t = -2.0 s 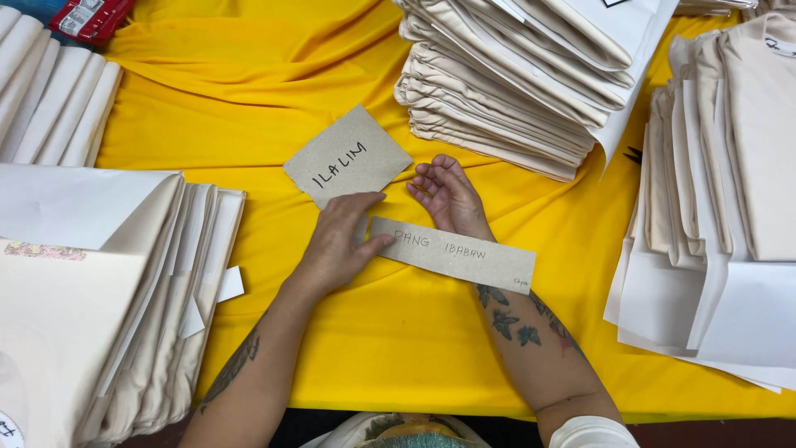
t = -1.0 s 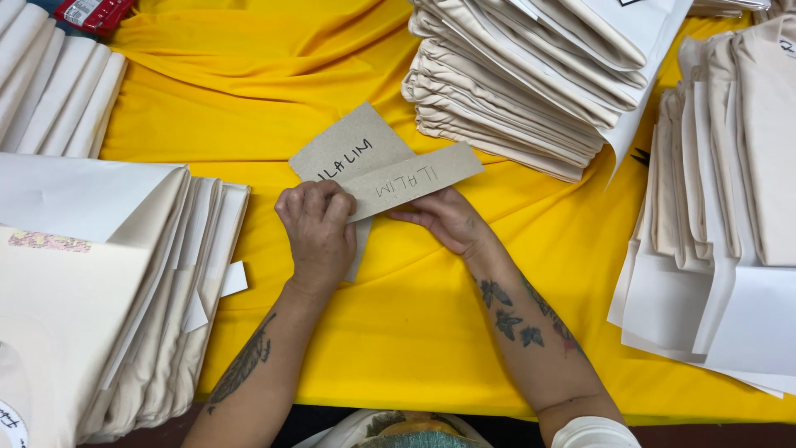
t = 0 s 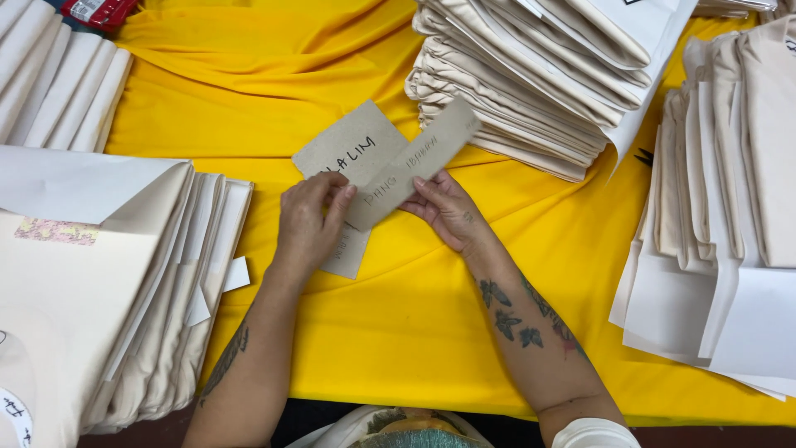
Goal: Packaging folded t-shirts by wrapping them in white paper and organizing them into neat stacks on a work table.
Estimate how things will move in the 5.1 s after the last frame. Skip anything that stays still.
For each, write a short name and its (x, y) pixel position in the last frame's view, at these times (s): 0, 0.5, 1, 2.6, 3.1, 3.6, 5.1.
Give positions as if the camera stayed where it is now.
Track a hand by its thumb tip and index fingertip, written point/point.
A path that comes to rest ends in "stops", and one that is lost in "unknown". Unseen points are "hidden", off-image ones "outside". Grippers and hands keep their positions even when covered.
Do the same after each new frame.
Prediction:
long cardboard strip marked PANG IBABAW: (412, 164) (409, 186) (414, 184) (423, 182) (429, 192) outside hidden
wide cardboard piece marked ILALIM: (351, 153) (351, 153) (351, 153) (365, 152) (398, 167) outside hidden
small cardboard strip with handwriting: (348, 248) (360, 246) (370, 232) (404, 201) hidden hidden hidden
left hand: (355, 190)/(348, 183) (365, 235)/(362, 193) (373, 253)/(376, 206) (328, 166)/(324, 158) (372, 185)/(371, 170) (349, 187)/(363, 191) (371, 206)/(371, 204)
right hand: (415, 182)/(412, 169) (414, 183)/(411, 170) (417, 182)/(412, 169) (414, 178)/(413, 165) (413, 183)/(412, 164) outside unknown

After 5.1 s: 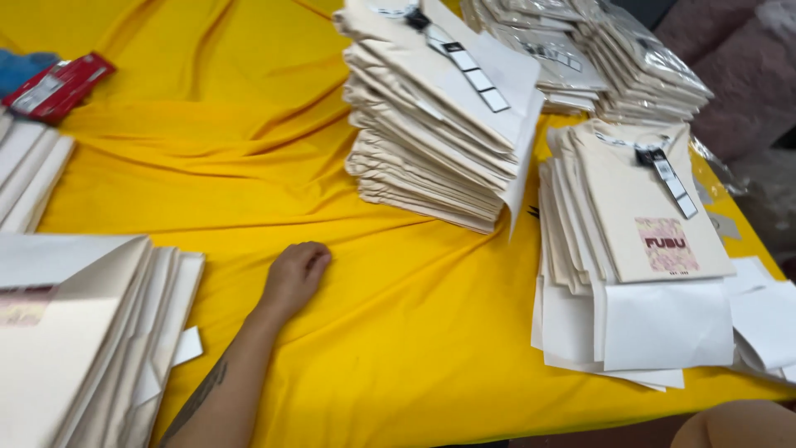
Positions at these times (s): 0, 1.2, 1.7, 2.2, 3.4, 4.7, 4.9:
left hand: (328, 255)/(327, 254) (313, 265)/(312, 256) unknown

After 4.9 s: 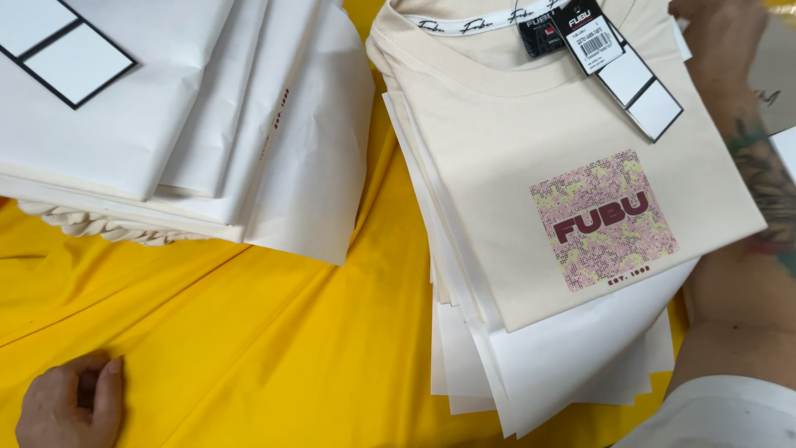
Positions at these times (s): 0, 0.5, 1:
clear plastic bag: hidden (720, 11) (756, 4)
left hand: (112, 360)/(99, 361) (110, 367)/(96, 368) (129, 363)/(120, 363)
right hand: (705, 27)/(703, 22) (679, 29)/(682, 40) outside

